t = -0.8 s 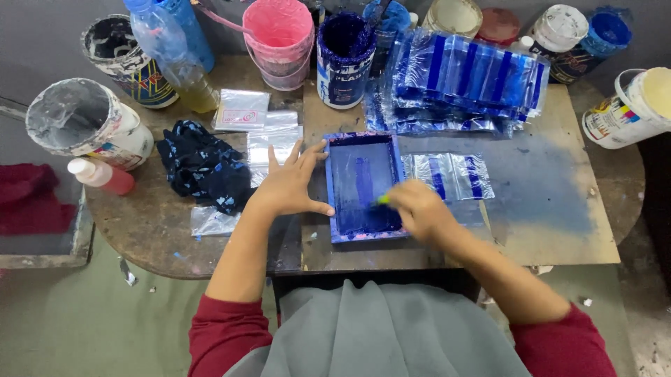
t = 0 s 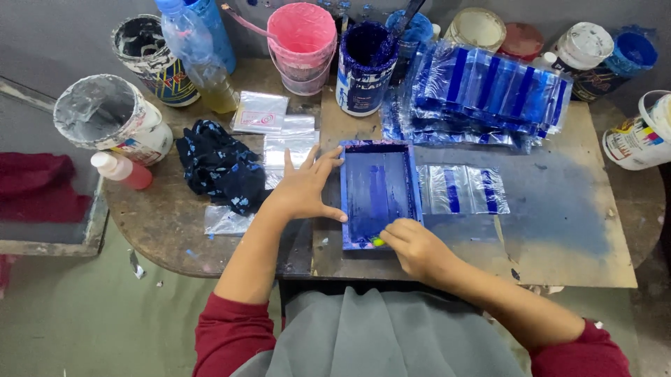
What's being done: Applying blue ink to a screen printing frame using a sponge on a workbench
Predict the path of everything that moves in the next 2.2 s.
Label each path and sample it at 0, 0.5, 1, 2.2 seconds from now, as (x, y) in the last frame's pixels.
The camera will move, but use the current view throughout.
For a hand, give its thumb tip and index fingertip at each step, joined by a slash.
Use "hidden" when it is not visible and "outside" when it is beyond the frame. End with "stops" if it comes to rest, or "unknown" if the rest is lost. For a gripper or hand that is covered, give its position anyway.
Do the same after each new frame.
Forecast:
yellow-green sponge: (380, 241) (384, 165) (386, 244) (378, 246)
left hand: (353, 222)/(341, 165) (352, 221)/(341, 165) (351, 222)/(341, 165) (346, 177)/(329, 195)
right hand: (389, 241)/(380, 236) (393, 166)/(388, 167) (394, 249)/(389, 238) (476, 212)/(474, 195)

